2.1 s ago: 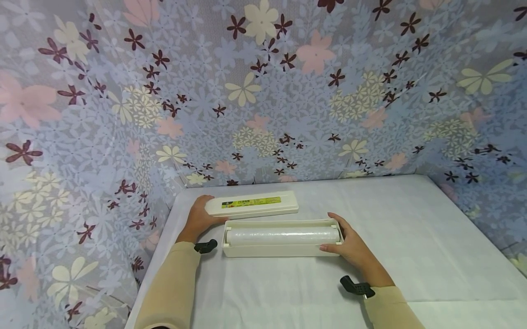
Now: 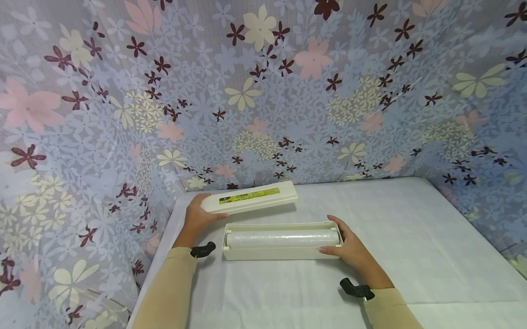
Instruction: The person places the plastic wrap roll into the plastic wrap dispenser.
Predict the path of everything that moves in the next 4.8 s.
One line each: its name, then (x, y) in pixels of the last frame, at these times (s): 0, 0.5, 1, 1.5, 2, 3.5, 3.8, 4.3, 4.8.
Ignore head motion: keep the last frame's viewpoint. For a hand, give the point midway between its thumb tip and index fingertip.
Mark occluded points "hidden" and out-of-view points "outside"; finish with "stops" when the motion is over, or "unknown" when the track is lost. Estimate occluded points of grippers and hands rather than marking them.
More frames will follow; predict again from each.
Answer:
white dispenser lid with green label: (250, 196) (254, 196) (258, 195) (263, 197) (266, 201) (277, 213) (277, 215) (276, 218) (277, 222)
left hand: (225, 203) (229, 200) (232, 198) (236, 200) (238, 203) (246, 212) (245, 215) (244, 219) (245, 224)

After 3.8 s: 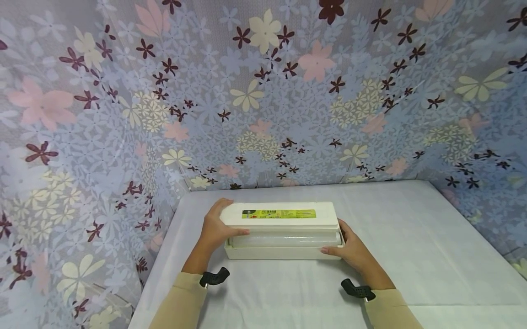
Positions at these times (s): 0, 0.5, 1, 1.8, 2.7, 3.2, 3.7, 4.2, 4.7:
white dispenser lid with green label: (279, 215) (279, 218) (280, 222) (282, 227) (283, 229) (285, 230) stops
left hand: (248, 214) (247, 218) (248, 223) (251, 227) (251, 229) stops

